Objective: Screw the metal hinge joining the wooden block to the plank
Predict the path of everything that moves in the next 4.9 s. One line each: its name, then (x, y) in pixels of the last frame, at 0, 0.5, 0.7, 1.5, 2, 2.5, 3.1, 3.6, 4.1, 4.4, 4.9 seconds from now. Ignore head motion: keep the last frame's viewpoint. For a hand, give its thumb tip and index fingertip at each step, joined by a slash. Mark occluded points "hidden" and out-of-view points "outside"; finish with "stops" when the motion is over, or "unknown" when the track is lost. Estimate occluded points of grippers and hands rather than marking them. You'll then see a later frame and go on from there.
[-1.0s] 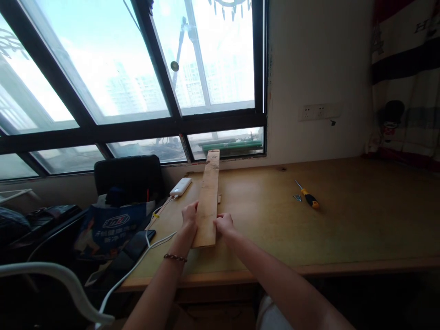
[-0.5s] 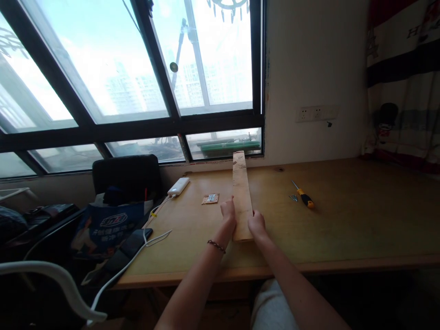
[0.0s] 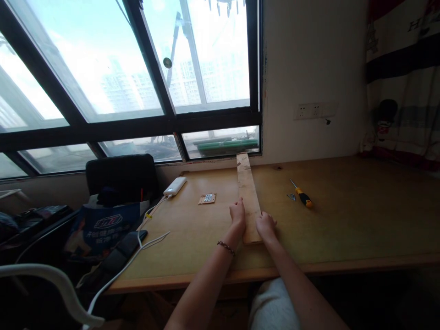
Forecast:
small wooden block: (206, 199) (206, 199) (206, 199) (206, 195) (209, 193) (218, 193) (216, 192) (217, 191) (216, 187) (214, 180) (219, 180)
metal hinge: (210, 197) (210, 197) (210, 197) (210, 197) (211, 196) (220, 194) (224, 195) (229, 195) (229, 192) (226, 190) (231, 187)
right hand: (261, 219)/(258, 218) (260, 213)/(262, 220) (259, 213)/(265, 220) (268, 193)/(267, 199) (268, 193)/(267, 200) (269, 193)/(268, 200) (271, 195)/(270, 202) (268, 195)/(266, 198) (228, 192)/(226, 193) (225, 195)/(224, 192) (232, 192)/(231, 189)

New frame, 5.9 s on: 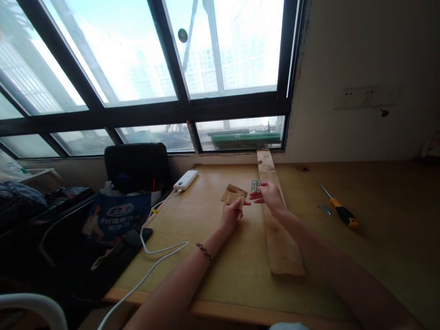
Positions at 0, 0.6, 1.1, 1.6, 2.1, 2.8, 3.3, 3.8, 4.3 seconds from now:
small wooden block: (234, 195) (236, 190) (247, 184) (250, 186) stops
metal hinge: (256, 188) (272, 180) (267, 184) (262, 187) stops
left hand: (241, 198)/(245, 198) (242, 191)/(242, 193) (255, 184)/(255, 192) (259, 187)/(260, 193) (260, 189)/(259, 194) (258, 189)/(258, 193) (260, 190)/(259, 194) stops
right hand: (258, 188)/(258, 186) (274, 181)/(275, 179) (266, 185)/(269, 176) (263, 187)/(263, 181) (264, 187)/(265, 181) (263, 186)/(260, 185) stops

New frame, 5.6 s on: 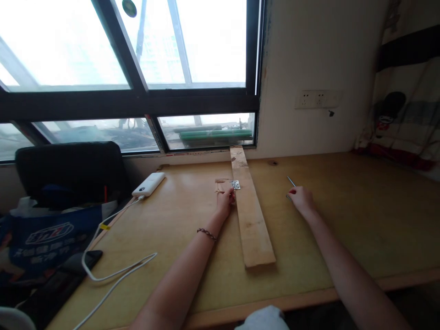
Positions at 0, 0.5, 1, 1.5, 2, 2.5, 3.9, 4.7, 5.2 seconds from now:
small metal screw: hidden hidden hidden (274, 190) (239, 180) (235, 183) (234, 183) hidden hidden
right hand: (291, 193)/(289, 193) (290, 196)/(288, 197) (288, 197)/(287, 198) (275, 193)/(273, 191) (238, 178)/(240, 178) (235, 181)/(235, 180) (234, 182)/(234, 180) (295, 189)/(292, 189) (296, 194)/(294, 194)

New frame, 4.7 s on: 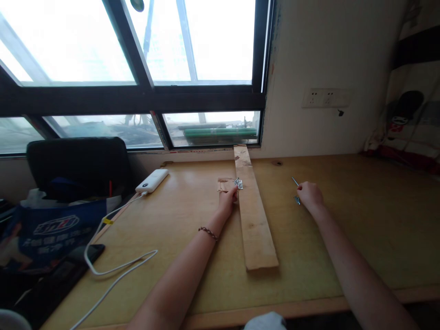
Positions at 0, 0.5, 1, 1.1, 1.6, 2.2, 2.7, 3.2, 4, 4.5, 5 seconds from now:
small metal screw: hidden hidden hidden (288, 186) (257, 178) (241, 178) (239, 181) (238, 182) hidden hidden hidden
left hand: (238, 186)/(234, 192) (238, 187)/(234, 193) (238, 186)/(234, 192) (238, 186)/(234, 192) (237, 187)/(234, 193) (236, 186)/(234, 191) (236, 186)/(234, 191) (236, 186)/(234, 191) (227, 182)/(229, 188) (220, 186)/(222, 185) (223, 189)/(222, 190)
right hand: (300, 191)/(297, 191) (301, 196)/(299, 195) (294, 189)/(293, 186) (289, 188)/(288, 185) (257, 177)/(259, 177) (242, 178)/(242, 178) (241, 179)/(238, 179) (240, 180)/(240, 181) (234, 191)/(236, 175) stops

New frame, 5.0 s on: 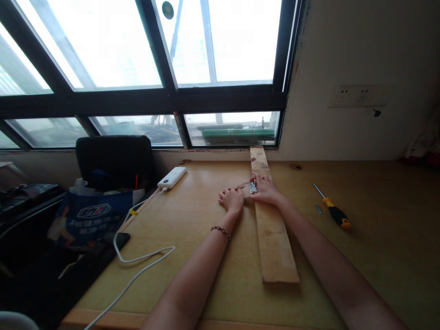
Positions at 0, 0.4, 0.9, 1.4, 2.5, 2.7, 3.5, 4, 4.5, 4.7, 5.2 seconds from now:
yellow and black screwdriver: (333, 208) (333, 208) (333, 208) (331, 203) (199, 144) (202, 145) (212, 148) (227, 156) (231, 157) (232, 157) (237, 156)
left hand: (238, 190)/(237, 191) (238, 188)/(235, 189) (245, 182)/(247, 186) (252, 174)/(255, 166) (208, 135)/(219, 149) unknown
right hand: (251, 196)/(252, 174) (248, 197)/(251, 173) (315, 187)/(317, 195) (326, 201)/(329, 205) (250, 198)/(254, 168) (249, 199)/(249, 169) (248, 197)/(254, 171) (248, 196)/(252, 177) stops

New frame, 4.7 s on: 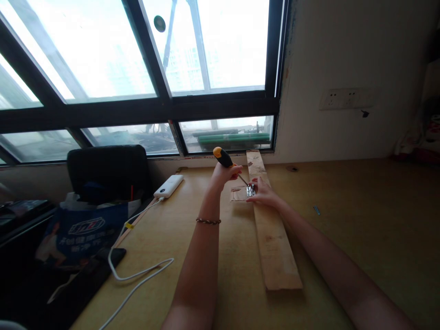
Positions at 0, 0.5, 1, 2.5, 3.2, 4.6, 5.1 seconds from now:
yellow and black screwdriver: (229, 164) (233, 162) (237, 164) (237, 165) (236, 165) (228, 163) (213, 161)
left hand: (244, 167)/(240, 168) (246, 168)/(239, 169) (247, 172)/(241, 165) (249, 165)/(235, 160) (246, 164)/(231, 155) (233, 160)/(229, 156) (217, 150)/(211, 151)

